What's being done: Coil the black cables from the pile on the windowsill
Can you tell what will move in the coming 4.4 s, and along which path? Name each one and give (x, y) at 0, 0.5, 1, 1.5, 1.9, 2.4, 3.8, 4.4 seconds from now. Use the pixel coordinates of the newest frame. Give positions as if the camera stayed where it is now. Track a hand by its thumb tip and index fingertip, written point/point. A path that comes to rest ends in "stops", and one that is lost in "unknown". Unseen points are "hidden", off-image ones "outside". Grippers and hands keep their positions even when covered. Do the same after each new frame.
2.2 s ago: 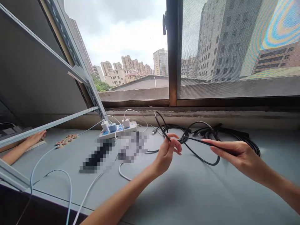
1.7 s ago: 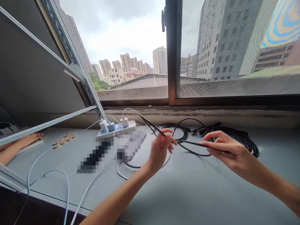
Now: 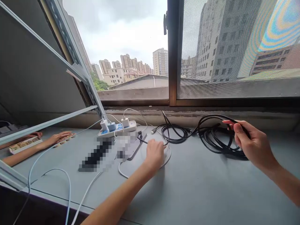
black cable with plug ends: (193, 131) (183, 122) (188, 120) (193, 118) (187, 129) (194, 126) (184, 120) (190, 123)
left hand: (165, 146)/(163, 152) (156, 128)/(157, 131) (144, 123)/(145, 125) (154, 125)/(149, 129) (163, 132)/(158, 137) (151, 132)/(148, 139) (169, 136)/(162, 136) (173, 141)/(165, 141)
right hand: (234, 124)/(224, 124) (231, 131)/(221, 130) (267, 114)/(267, 123) (251, 116)/(247, 126) (233, 126)/(230, 130) (262, 96)/(254, 103) (221, 94)/(215, 93) (212, 99)/(214, 99)

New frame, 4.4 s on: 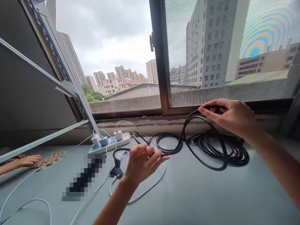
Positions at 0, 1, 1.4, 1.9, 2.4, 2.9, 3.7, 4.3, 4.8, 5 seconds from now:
black cable with plug ends: (181, 135) (169, 127) (161, 118) (162, 119) (169, 131) (177, 123) (202, 115) (185, 140) (177, 146) (176, 145)
left hand: (167, 156)/(159, 157) (159, 145)/(154, 149) (150, 138)/(146, 143) (149, 138)/(146, 143) (162, 147)/(155, 150) (158, 147)/(151, 136) (174, 117)/(175, 105) (199, 118)/(192, 103) (188, 127)/(187, 105) (182, 125)/(179, 105)
right hand: (200, 110)/(202, 109) (183, 137)/(178, 132) (188, 143)/(181, 145) (206, 147)/(197, 150) (195, 112)/(189, 112) (209, 105)/(201, 101) (248, 82)/(235, 76) (203, 107)/(197, 101) (179, 135)/(175, 113) (180, 136)/(174, 114)

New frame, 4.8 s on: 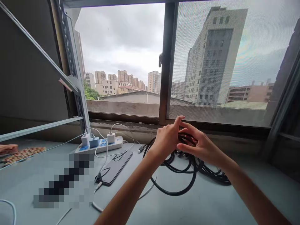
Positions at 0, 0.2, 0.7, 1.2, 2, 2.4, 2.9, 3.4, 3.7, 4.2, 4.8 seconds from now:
black cable with plug ends: (172, 156) (172, 156) (189, 134) (177, 133) (194, 125) (186, 119) (178, 114) (186, 134) (197, 136) (197, 133) (192, 141)
left hand: (185, 139)/(186, 119) (179, 137)/(178, 117) (183, 125)/(180, 132) (175, 122)/(169, 129) (180, 127)/(174, 137) (172, 119)/(163, 131) (165, 112)/(156, 127) (185, 124)/(171, 131) (186, 127)/(177, 138) (189, 131)/(183, 131) (186, 126)/(181, 138)
right hand: (177, 145)/(174, 125) (177, 147)/(174, 125) (196, 123)/(195, 117) (187, 132)/(187, 131) (206, 121)/(219, 139) (189, 127)/(188, 136) (188, 131)/(185, 121) (187, 132)/(185, 128) (203, 123)/(197, 123) (201, 123)/(198, 116) (193, 133)/(186, 126)

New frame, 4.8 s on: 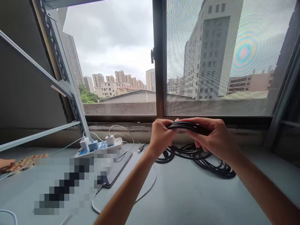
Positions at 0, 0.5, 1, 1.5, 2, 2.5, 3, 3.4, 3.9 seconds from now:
black cable with plug ends: (187, 139) (178, 125) (176, 119) (177, 124) (178, 130) (177, 136) (180, 146) (179, 140) (165, 145)
left hand: (181, 123)/(176, 136) (171, 111)/(154, 127) (160, 104)/(154, 125) (161, 106)/(157, 126) (175, 114)/(164, 130) (175, 116)/(160, 132) (181, 119)/(168, 135) (176, 122)/(163, 131) (163, 131)/(158, 137)
right hand: (187, 130)/(180, 123) (182, 130)/(182, 129) (184, 123)/(180, 120) (184, 124)/(179, 134) (187, 122)/(189, 109) (185, 124)/(190, 124) (181, 131)/(177, 120) (181, 130)/(184, 130) (172, 143)/(177, 149)

